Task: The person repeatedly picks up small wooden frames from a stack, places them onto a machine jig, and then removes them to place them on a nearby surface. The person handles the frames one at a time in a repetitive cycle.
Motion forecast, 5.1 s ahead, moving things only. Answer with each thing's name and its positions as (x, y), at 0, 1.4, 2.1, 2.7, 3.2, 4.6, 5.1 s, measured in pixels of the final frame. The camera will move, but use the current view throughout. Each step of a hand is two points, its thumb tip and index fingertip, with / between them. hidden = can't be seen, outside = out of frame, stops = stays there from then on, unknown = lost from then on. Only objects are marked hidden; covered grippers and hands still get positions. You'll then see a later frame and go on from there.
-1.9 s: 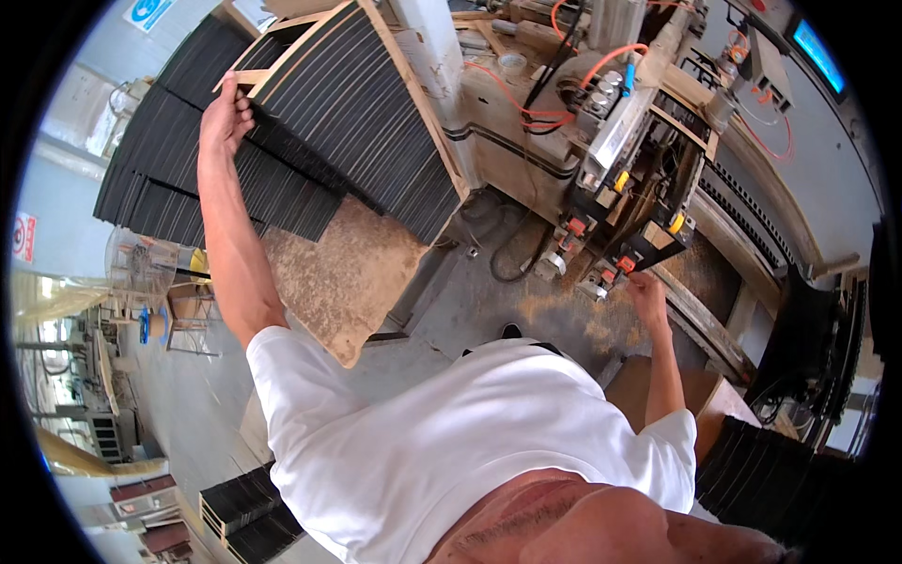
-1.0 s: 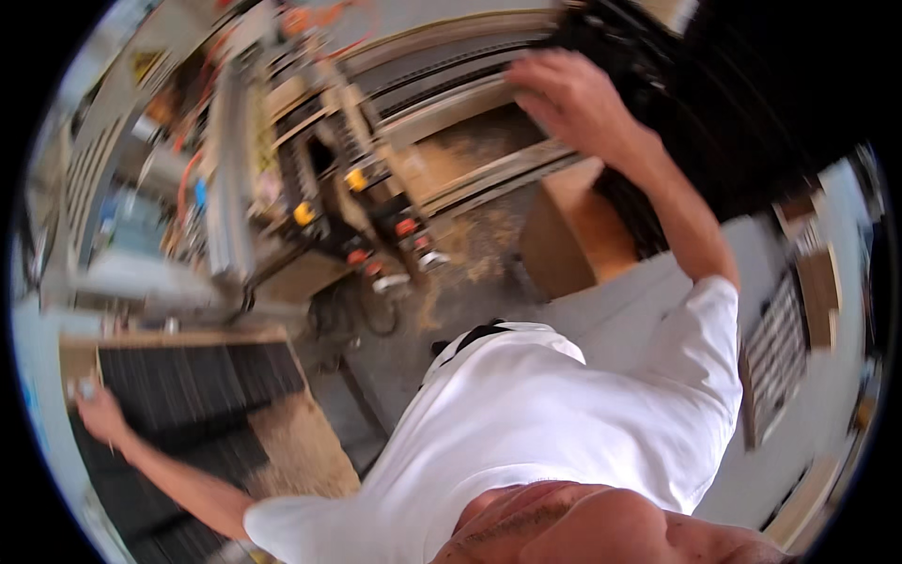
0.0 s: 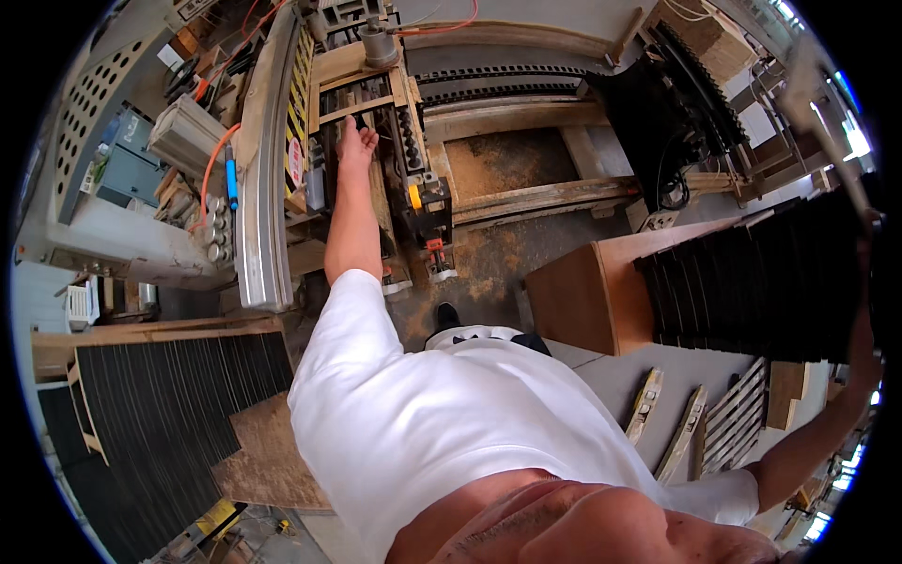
small wooden frame: (355, 96) (369, 303) (377, 312) (359, 331) (222, 492) (78, 427) (78, 427)
small wooden frame: (825, 120) (349, 120) (342, 99) (340, 97) (336, 102) (351, 103) (351, 103)
left hand: (349, 115)/(359, 124) (374, 336)/(380, 334) (383, 334)/(388, 335) (373, 357)/(377, 356) (259, 546)/(255, 531) (267, 388)/(293, 382) (450, 292)/(454, 293)
right hand: (856, 265)/(857, 233) (360, 145)/(349, 141) (352, 119)/(344, 116) (351, 117)/(343, 115) (335, 106)/(331, 101) (726, 143)/(725, 113) unknown

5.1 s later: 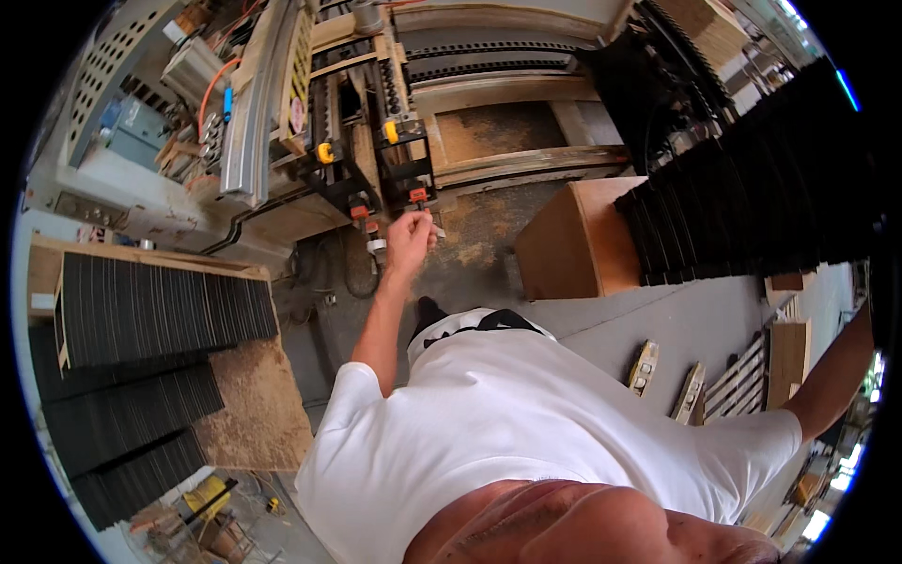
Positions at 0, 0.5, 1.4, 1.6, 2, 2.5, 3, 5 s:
small wooden frame: (345, 54) (345, 54) (356, 144) (360, 171) (361, 211) (361, 248) (323, 270) (49, 306)
small wooden frame: hidden outside (353, 77) (347, 76) (339, 62) (339, 63) (338, 58) (345, 53)
left hand: (428, 217)/(432, 220) (349, 92)/(357, 97) (358, 181)/(368, 179) (362, 211)/(372, 208) (366, 245)/(374, 242) (365, 269)/(372, 271) (339, 297)/(339, 295) (49, 293)/(40, 294)

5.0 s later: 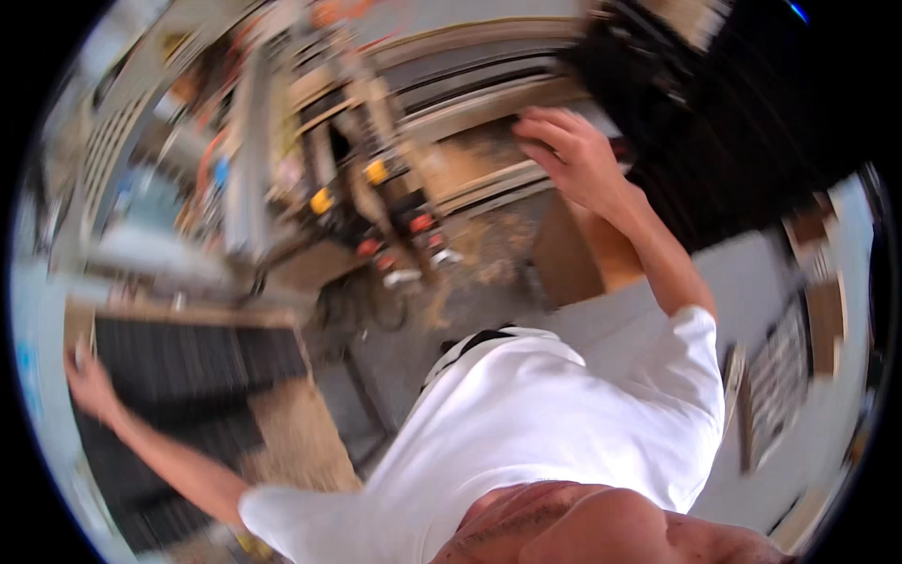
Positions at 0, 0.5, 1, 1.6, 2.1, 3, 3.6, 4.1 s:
small wooden frame: (85, 352) (94, 373) (94, 373) (94, 373) (94, 373) (94, 373) (94, 373) hidden
small wooden frame: (324, 104) (324, 104) (324, 104) (339, 151) (347, 235) (365, 280) (287, 350) (92, 433)
small wooden frame: hidden hidden outside (374, 103) (328, 115) (322, 109) (322, 108) (330, 104)
left hand: (84, 340)/(74, 342) (365, 201)/(365, 195) (339, 119)/(344, 127) (354, 179)/(360, 178) (365, 276)/(371, 272) (381, 303)/(387, 305) (318, 394)/(319, 389) (105, 475)/(107, 465)

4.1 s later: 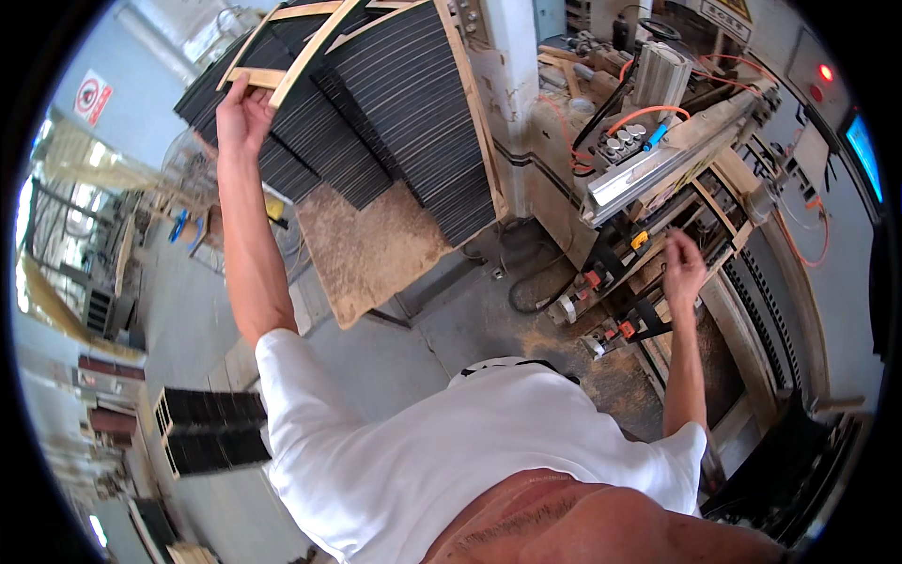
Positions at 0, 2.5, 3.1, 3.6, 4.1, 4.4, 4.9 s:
small wooden frame: (289, 45) (363, 17) stops
small wooden frame: (724, 200) (724, 200) (676, 271) (601, 293) (574, 293) (564, 295) (501, 274)
small wooden frame: hidden hidden (726, 246) (716, 205) (719, 197) stops
left hand: (249, 75)/(263, 74) (716, 211)/(712, 220) (650, 278)/(653, 282) (568, 311)/(572, 312) (552, 310)/(550, 312) (543, 314)/(542, 314) (463, 307)/(467, 296)

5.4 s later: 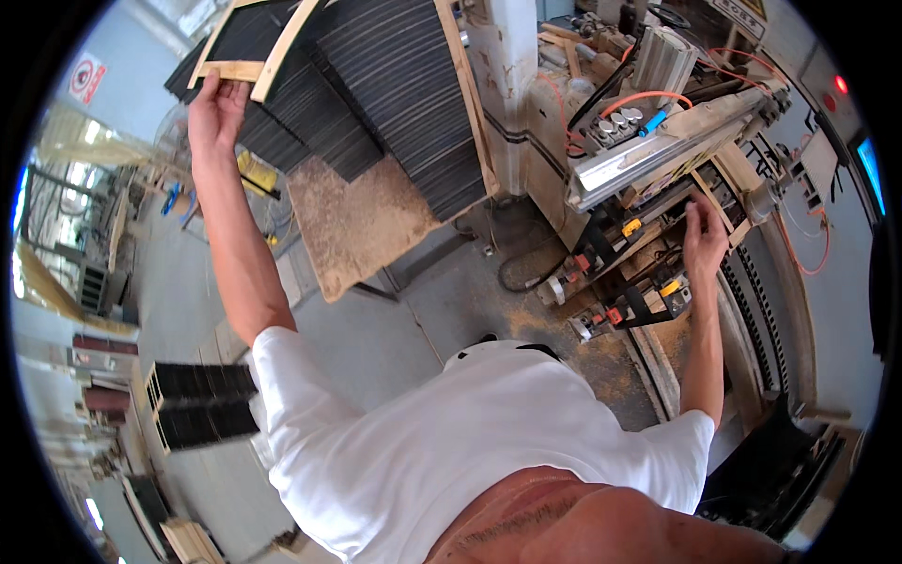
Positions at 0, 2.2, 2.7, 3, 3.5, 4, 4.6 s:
small wooden frame: (257, 31) outside outside outside outside outside hidden
small wooden frame: (722, 190) (722, 190) (713, 200) (667, 261) (580, 292) (526, 271) (510, 286)
small wooden frame: hidden hidden (771, 348) (726, 239) (724, 197) (723, 195) (718, 184)
left hand: (219, 71)/(228, 66) (694, 231)/(692, 237) (701, 202)/(700, 210) (644, 258)/(646, 262) (556, 299)/(560, 302) (517, 281)/(515, 276) (523, 324)/(526, 309)

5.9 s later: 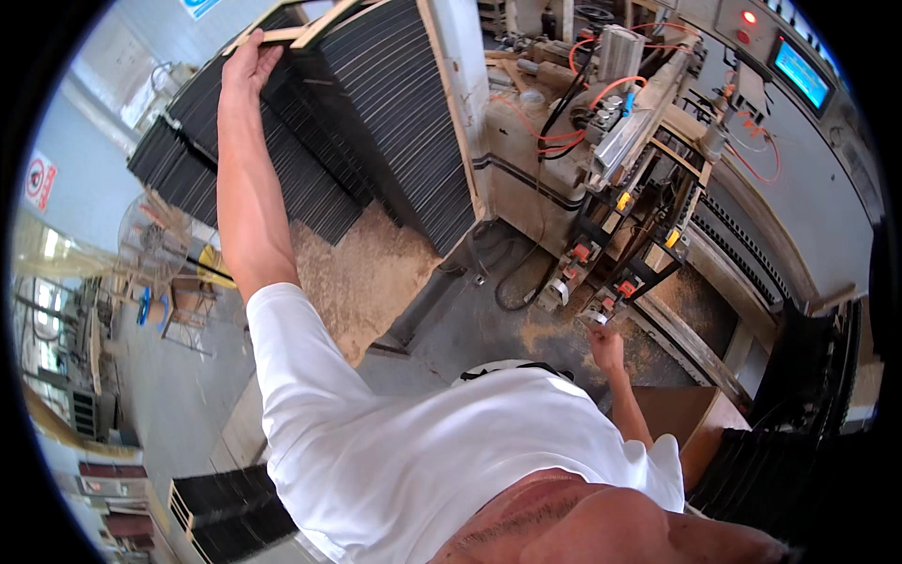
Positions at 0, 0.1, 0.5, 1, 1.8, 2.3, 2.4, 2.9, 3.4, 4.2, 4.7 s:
small wooden frame: (293, 17) (318, 13) (330, 12) (339, 9) outside outside hidden hidden hidden hidden hidden
small wooden frame: (682, 149) (682, 149) (682, 149) (682, 149) (682, 149) (682, 149) (678, 150) (656, 216) (604, 249) (569, 267) (459, 204)
small wooden frame: hidden hidden hidden hidden hidden hidden hidden (696, 184) (674, 151) (673, 143) (673, 142)
left hand: (260, 30)/(265, 33) (267, 29)/(273, 35) (280, 8)/(264, 22) (373, 3)/(356, 5) (655, 185)/(663, 184) (673, 155)/(667, 167) (666, 148)/(663, 158) (631, 233)/(634, 237) (577, 278)/(580, 280) (551, 296)/(548, 297) (415, 267)/(413, 252)
right hand: (592, 335)/(593, 331) (596, 349)/(598, 345) (611, 390)/(609, 396) (637, 383)/(640, 378) unknown

